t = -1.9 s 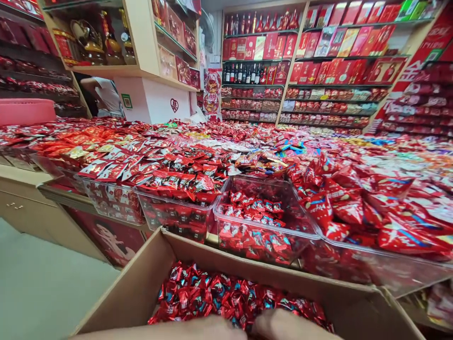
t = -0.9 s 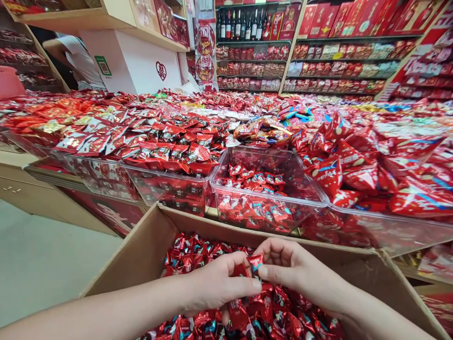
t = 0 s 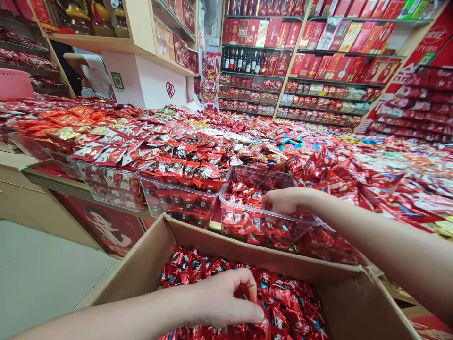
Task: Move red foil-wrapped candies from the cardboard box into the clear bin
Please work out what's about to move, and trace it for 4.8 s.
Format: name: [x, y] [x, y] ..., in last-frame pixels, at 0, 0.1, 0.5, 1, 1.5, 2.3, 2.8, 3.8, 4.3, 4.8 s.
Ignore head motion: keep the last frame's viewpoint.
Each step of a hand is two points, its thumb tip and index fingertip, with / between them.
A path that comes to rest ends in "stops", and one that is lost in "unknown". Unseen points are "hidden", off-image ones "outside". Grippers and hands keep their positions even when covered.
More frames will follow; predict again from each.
red foil-wrapped candy: hidden hidden [254, 276] [266, 275] [279, 254] hidden hidden hidden hidden hidden
red foil-wrapped candy: hidden hidden hidden hidden [265, 283] [263, 295] [263, 276] [267, 281] [253, 203] hidden
left hand: [264, 323]/[255, 305] [263, 326]/[255, 307] [259, 292]/[255, 274] [265, 267]/[259, 271] [257, 260]/[260, 277] [264, 279]/[261, 288] [266, 284]/[265, 252] [267, 297]/[263, 262] [261, 303]/[265, 290] [260, 310]/[266, 308]
right hand: [272, 221]/[267, 221] [271, 226]/[269, 225] [273, 199]/[271, 199] [273, 281]/[273, 290] [296, 256]/[287, 251] [280, 205]/[278, 214] [274, 280]/[270, 285] [276, 286]/[280, 291] [255, 205]/[261, 206] [252, 222]/[260, 225]

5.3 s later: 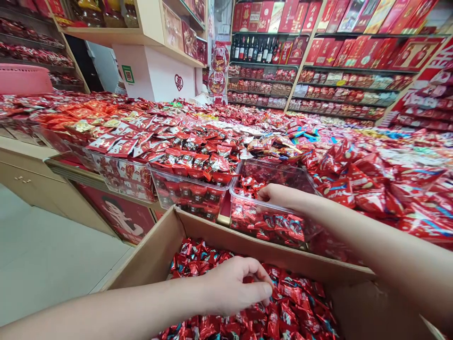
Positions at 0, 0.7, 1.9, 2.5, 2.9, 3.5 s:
red foil-wrapped candy: hidden [268, 267] [280, 271] [286, 194] hidden hidden
left hand: [271, 290]/[272, 290] [270, 266]/[266, 251] [259, 275]/[283, 267] [260, 303]/[286, 307] [260, 306]/[285, 313] [262, 313]/[279, 316]
right hand: [259, 211]/[262, 211] [275, 279]/[269, 261] [290, 272]/[287, 258] [295, 199]/[289, 202] [286, 194]/[282, 200] [250, 219]/[250, 206]

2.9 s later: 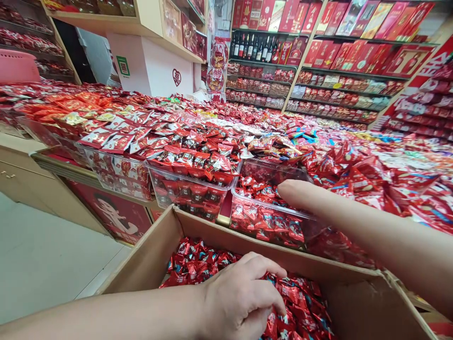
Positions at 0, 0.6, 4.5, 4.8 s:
left hand: [264, 310]/[290, 317] [265, 316]/[282, 319] [294, 311]/[274, 279] [292, 321]/[275, 285]
right hand: [286, 195]/[282, 200] [251, 220]/[251, 206] unknown

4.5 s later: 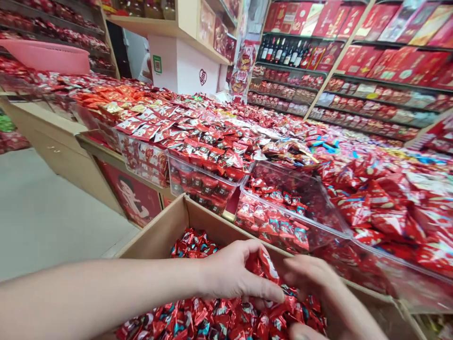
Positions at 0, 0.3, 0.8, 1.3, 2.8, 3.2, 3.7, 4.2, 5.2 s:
red foil-wrapped candy: [265, 266] [265, 275] [272, 279] [285, 278] hidden hidden hidden hidden hidden
red foil-wrapped candy: hidden hidden hidden hidden hidden [260, 257] [271, 269] [274, 267] [274, 275]
red foil-wrapped candy: hidden hidden hidden [273, 307] hidden [254, 277] [268, 296] [272, 290] [266, 318]
left hand: [285, 303]/[270, 273] [282, 314]/[270, 280] [284, 314]/[284, 290] [281, 276]/[271, 279] [272, 300]/[268, 295] [265, 261]/[267, 252] [279, 280]/[280, 252] [281, 269]/[276, 261] [280, 297]/[279, 304]

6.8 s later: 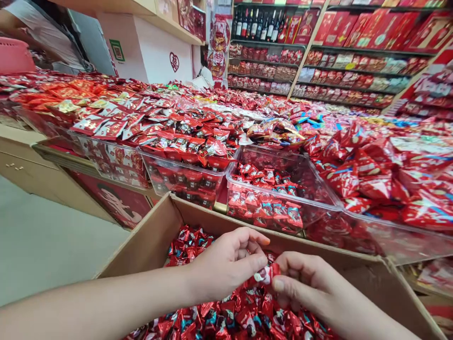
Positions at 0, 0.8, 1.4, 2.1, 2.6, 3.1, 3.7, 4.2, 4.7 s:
red foil-wrapped candy: [267, 275] [297, 187] [269, 175] hidden hidden hidden hidden hidden hidden
red foil-wrapped candy: hidden hidden hidden hidden hidden [269, 282] [260, 265] [284, 230] hidden
red foil-wrapped candy: hidden hidden hidden hidden hidden [247, 273] [239, 294] [241, 294] [248, 289]
left hand: [269, 261]/[269, 245] [265, 260]/[265, 257] [263, 291]/[270, 285] outside/[234, 313] [238, 295]/[237, 293] [248, 264]/[254, 266] [263, 276]/[253, 287] [268, 244]/[287, 298] [266, 261]/[275, 304]
right hand: [274, 283]/[280, 291] [308, 185]/[301, 183] [271, 179]/[269, 181] [263, 319]/[255, 308] [268, 327]/[258, 326] [272, 271]/[279, 266] [272, 278]/[263, 270] [305, 234]/[293, 223] [277, 163]/[278, 163]

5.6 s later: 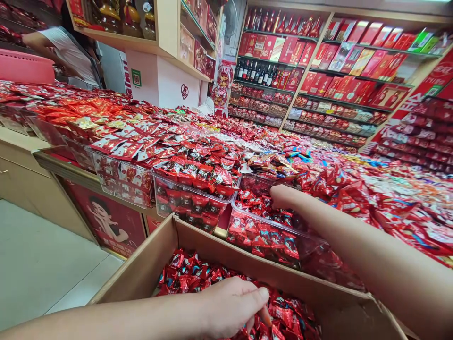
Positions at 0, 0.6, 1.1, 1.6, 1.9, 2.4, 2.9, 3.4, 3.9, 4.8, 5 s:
red foil-wrapped candy: [264, 315] [262, 291] [275, 304] [290, 240] [296, 212] hidden hidden hidden hidden hidden hidden
left hand: [270, 288]/[274, 331] [258, 287]/[266, 280] [275, 292]/[274, 292] [272, 291]/[268, 297] [269, 276]/[272, 299] [271, 326]/[269, 329] outside outside outside outside outside
right hand: [266, 200]/[268, 198] [277, 264]/[272, 258] [286, 310]/[285, 313] [284, 314]/[272, 303] [305, 228]/[297, 220] [275, 204]/[277, 202] [280, 220]/[287, 220] [273, 207]/[276, 205] [292, 227]/[287, 224] [289, 229]/[289, 227] [278, 223]/[282, 222]

